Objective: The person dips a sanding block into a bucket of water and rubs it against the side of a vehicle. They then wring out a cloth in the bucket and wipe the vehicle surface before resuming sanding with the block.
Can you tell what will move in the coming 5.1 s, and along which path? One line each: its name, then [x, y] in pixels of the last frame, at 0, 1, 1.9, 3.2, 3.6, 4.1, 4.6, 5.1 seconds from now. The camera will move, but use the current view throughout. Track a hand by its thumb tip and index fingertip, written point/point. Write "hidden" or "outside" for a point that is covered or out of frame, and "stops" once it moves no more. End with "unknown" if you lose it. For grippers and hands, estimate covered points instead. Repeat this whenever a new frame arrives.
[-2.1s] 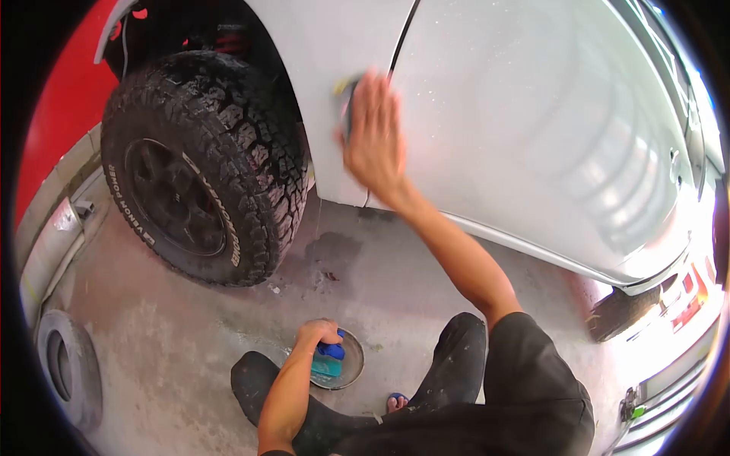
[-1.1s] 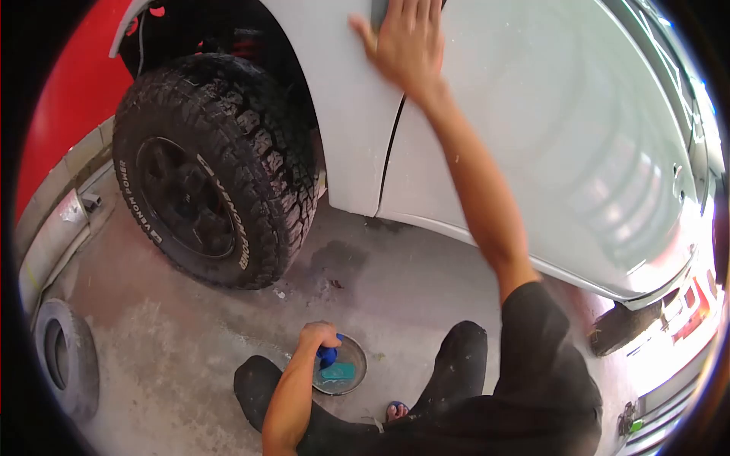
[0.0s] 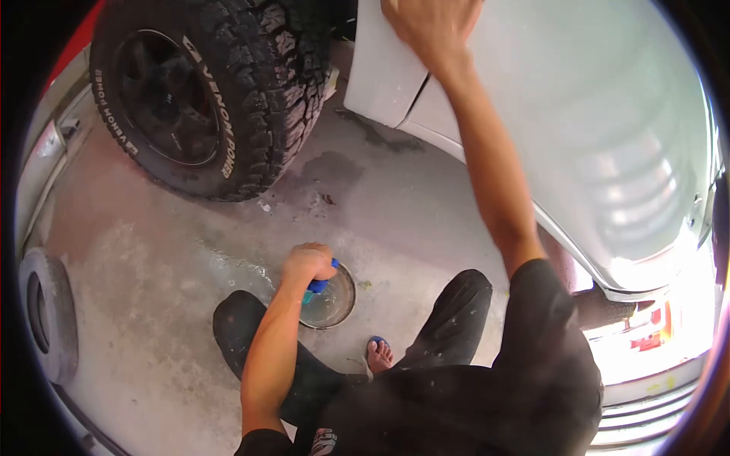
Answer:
dark grey and yellow sanding block: hidden [380, 82] [390, 98] [410, 76] [397, 111] [372, 62] [367, 64] [365, 18]
blue cloth: [321, 282] [325, 291] [334, 286] [342, 285] [339, 285] [339, 295] [341, 286] [337, 285]
left hand: [327, 273]/[322, 263] [334, 281]/[324, 270] [339, 277]/[329, 268] [346, 274]/[336, 268] [344, 275]/[335, 268] [342, 283]/[333, 277] [347, 275]/[339, 268] [338, 274]/[333, 266]
right hand: outside [341, 112]/[395, 70] [358, 109]/[406, 82] [367, 103]/[428, 66] [356, 131]/[413, 97] [346, 99]/[384, 51] [352, 97]/[376, 53] unknown

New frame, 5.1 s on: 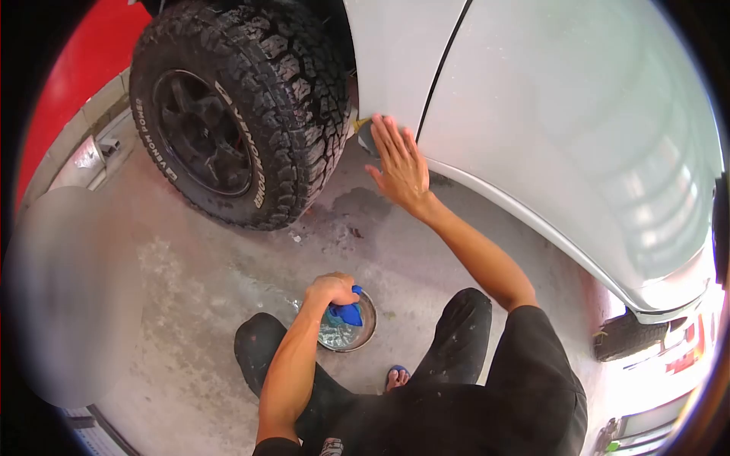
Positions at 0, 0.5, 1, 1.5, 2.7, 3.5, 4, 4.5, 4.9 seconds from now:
dark grey and yellow sanding block: [350, 65] [334, 16] [373, 65] [390, 97] [414, 22] [424, 28] [404, 91] [385, 151] [383, 146]
blue cloth: [349, 311] [339, 308] [337, 302] [342, 303] [331, 312] [347, 309] [350, 308] [344, 313] [344, 311]

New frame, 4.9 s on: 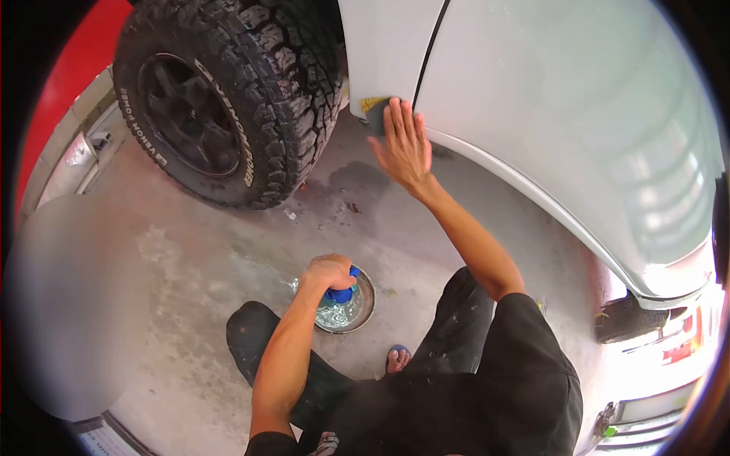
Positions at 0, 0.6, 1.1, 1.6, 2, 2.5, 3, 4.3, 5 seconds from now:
dark grey and yellow sanding block: [378, 115] [389, 98] [382, 121] [391, 74] [391, 89] [388, 115] [391, 74] [390, 89] [371, 103]
blue cloth: [341, 291] [337, 308] [334, 300] [335, 296] [335, 298] [343, 298] [339, 290] stops
left hand: [350, 281]/[342, 272] [345, 297]/[337, 287] [338, 291]/[328, 280] [343, 287]/[333, 279] [344, 288]/[334, 278] [349, 287]/[340, 277] [348, 283]/[338, 275] stops
right hand: [368, 140]/[390, 104] [363, 120]/[397, 91] [362, 143]/[389, 115] [360, 119]/[408, 77] [357, 118]/[405, 78] [361, 145]/[398, 106] [350, 109]/[407, 63] [353, 122]/[408, 77] [348, 135]/[382, 95]

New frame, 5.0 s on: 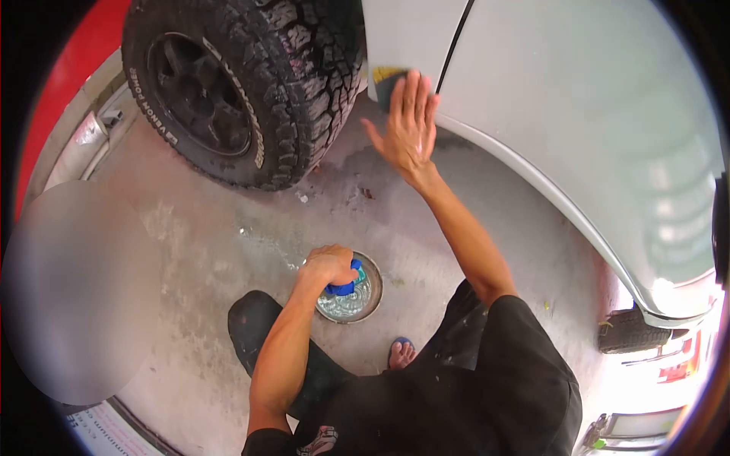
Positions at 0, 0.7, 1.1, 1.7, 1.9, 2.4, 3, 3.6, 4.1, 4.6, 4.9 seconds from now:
dark grey and yellow sanding block: [390, 88] [387, 38] [376, 15] outside [388, 24] outside [402, 17] [394, 31] outside [357, 232] [371, 258]
blue cloth: [343, 284] [347, 270] [348, 268] [348, 277] [351, 273] [343, 281] [352, 274] [347, 276] [339, 289] stops
left hand: [351, 273]/[343, 265] [354, 260]/[345, 254] [355, 261]/[346, 254] [356, 267]/[352, 257] [355, 269]/[351, 260] [345, 269]/[342, 260] [358, 268]/[355, 260] [355, 273]/[347, 264] [350, 286]/[344, 274] [339, 228]/[367, 232] [368, 249]/[378, 261]
right hand: [364, 120]/[402, 80] [368, 71]/[404, 20] [365, 59]/[392, 3] outside [370, 61]/[405, 3] [361, 5]/outside [398, 48]/outside [390, 69]/[407, 17] [375, 11]/outside [366, 225]/[355, 234] [380, 256]/[369, 266]

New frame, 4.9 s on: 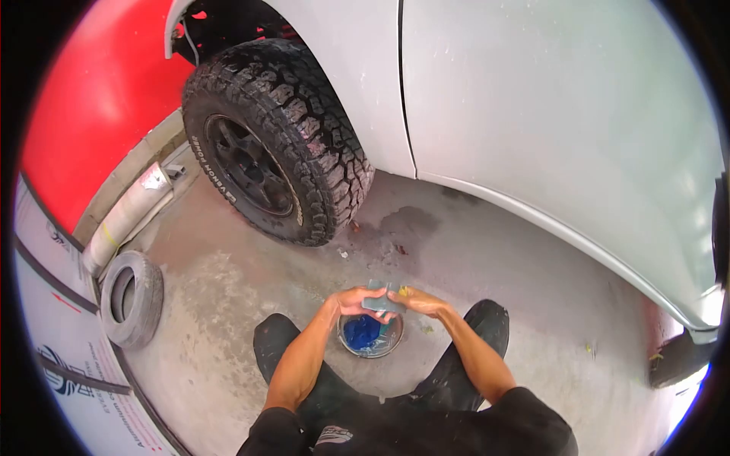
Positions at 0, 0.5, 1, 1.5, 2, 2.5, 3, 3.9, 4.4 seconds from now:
dark grey and yellow sanding block: [383, 298] [353, 210] [295, 35] outside outside outside [345, 32] [352, 47] [384, 91]
left hand: [380, 289]/[392, 301] [390, 335]/[385, 331] [295, 28]/[300, 21] outside [403, 16]/outside outside [375, 37]/[332, 11] [378, 61]/[343, 29] [414, 110]/[372, 75]
right hand: [387, 294]/[382, 304] [399, 290]/[402, 284] [411, 267]/[411, 264] [388, 297]/[393, 299] stops

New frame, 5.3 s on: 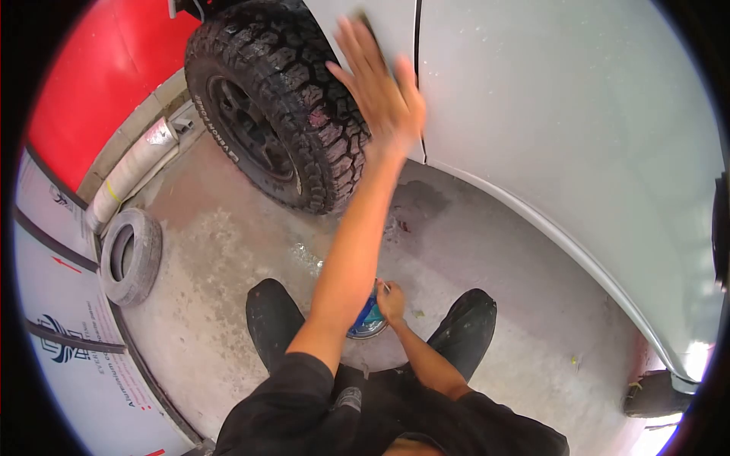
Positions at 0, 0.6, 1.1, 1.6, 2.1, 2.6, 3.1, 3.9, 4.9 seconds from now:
dark grey and yellow sanding block: [370, 40] [360, 16] [333, 19] [392, 80] [388, 72] [364, 25] [357, 25] [395, 84] [385, 61]
left hand: [409, 58]/[357, 22] [401, 34]/[347, 1] [359, 29]/outside [429, 110]/[384, 65] [423, 95]/[376, 49] [412, 51]/[363, 15] [399, 49]/[351, 13] [433, 110]/[385, 66] [418, 88]/[375, 43]

